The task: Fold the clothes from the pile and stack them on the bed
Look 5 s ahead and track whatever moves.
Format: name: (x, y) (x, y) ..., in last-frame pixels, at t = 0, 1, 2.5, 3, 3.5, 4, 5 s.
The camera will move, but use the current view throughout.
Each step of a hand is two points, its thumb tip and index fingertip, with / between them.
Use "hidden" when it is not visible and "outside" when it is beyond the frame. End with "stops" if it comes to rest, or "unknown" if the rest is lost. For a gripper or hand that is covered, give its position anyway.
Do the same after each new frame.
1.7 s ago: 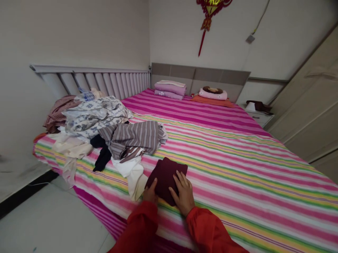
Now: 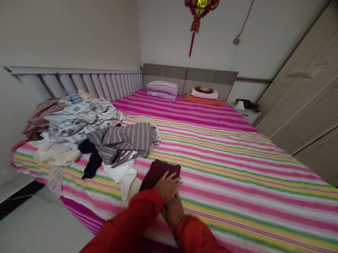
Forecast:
maroon garment: (161, 178) (163, 179) (198, 184) (242, 192) (248, 191) (274, 193) (292, 194)
left hand: (176, 187)/(182, 181) (156, 178)/(156, 166) (181, 188)/(179, 175) (185, 182)/(183, 169) (184, 182)/(181, 169) stops
right hand: (159, 203)/(157, 190) (157, 187)/(153, 177) (201, 176)/(199, 173) (243, 185)/(241, 184) (247, 184)/(243, 178) (276, 186)/(273, 184) (250, 178)/(254, 172)

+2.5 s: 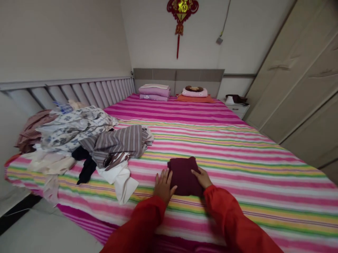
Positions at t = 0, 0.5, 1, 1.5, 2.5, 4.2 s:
maroon garment: (185, 176) (225, 180) (231, 179) (256, 179) (268, 178) (264, 181)
gray striped polo shirt: (115, 143) (115, 143) (115, 143) (115, 143) (115, 143) (122, 141)
left hand: (174, 184)/(172, 171) (178, 177)/(175, 166) (177, 178)/(174, 166) (177, 178)/(173, 166) (176, 177)/(173, 167) (101, 142)/(102, 140)
right hand: (191, 169)/(190, 167) (230, 174)/(229, 173) (234, 172)/(231, 168) (261, 172)/(258, 170) (237, 167)/(242, 161) (197, 185)/(198, 177)

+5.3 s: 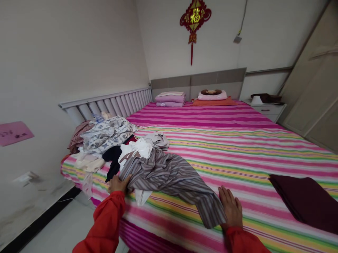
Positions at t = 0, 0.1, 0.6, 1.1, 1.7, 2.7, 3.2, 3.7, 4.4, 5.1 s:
gray striped polo shirt: (170, 178) (170, 178) (183, 191) (228, 225) (234, 231) (232, 232) (150, 231) (200, 176) (219, 197) (213, 196)
left hand: (130, 174)/(125, 178) (131, 174)/(126, 179) (212, 233)/(203, 241) (218, 229)/(220, 218) (187, 180)/(185, 175) (184, 176)/(179, 179) unknown
right hand: (218, 200)/(218, 187) (218, 200)/(218, 187) (217, 236)/(214, 221) unknown

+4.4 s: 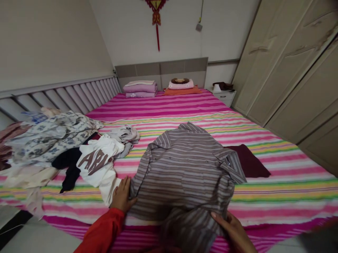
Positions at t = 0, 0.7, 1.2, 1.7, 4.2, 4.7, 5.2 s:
gray striped polo shirt: (185, 176) (177, 176) (180, 96) (176, 179) (179, 188) (178, 165) (176, 157)
left hand: (134, 195)/(131, 180) (134, 184)/(135, 186) (92, 89)/(99, 85) (122, 189)/(123, 187) (121, 221)/(124, 219) (119, 197)/(121, 193) (130, 160)/(136, 159)
right hand: (213, 212)/(211, 209) (223, 206)/(220, 200) (277, 97)/(281, 93) (241, 194)/(240, 190) (274, 244)/(276, 247) (244, 175)/(241, 173) (231, 141)/(229, 146)

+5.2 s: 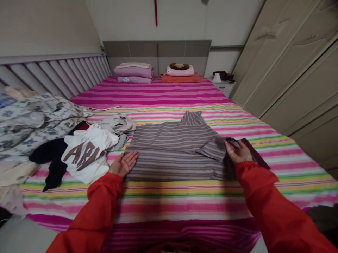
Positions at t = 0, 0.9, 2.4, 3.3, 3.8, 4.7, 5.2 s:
left hand: (125, 154)/(132, 152) (124, 164)/(123, 157) unknown
right hand: (236, 135)/(234, 141) (222, 164)/(220, 157) (234, 176)/(235, 170) (247, 171)/(250, 175) (222, 161)/(226, 167) (179, 171)/(175, 162) (216, 163)/(213, 156)

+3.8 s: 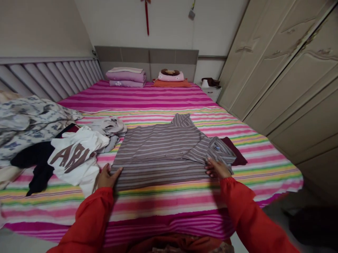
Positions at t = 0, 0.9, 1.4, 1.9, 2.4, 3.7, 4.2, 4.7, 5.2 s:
gray striped polo shirt: (166, 155) (167, 153) (168, 152) (167, 153) (165, 166) (166, 166) (169, 168) (163, 167) (163, 165)
left hand: (121, 168)/(109, 164) (167, 173)/(169, 164) (115, 167)/(115, 161) (117, 183)/(128, 168) (97, 199)/(113, 182) (127, 141)/(124, 140) (163, 135)/(171, 139) unknown
right hand: (207, 158)/(210, 163) (169, 169)/(165, 161) (202, 160)/(201, 154) (213, 173)/(203, 162) (211, 198)/(198, 185) (183, 160)/(185, 154) stops

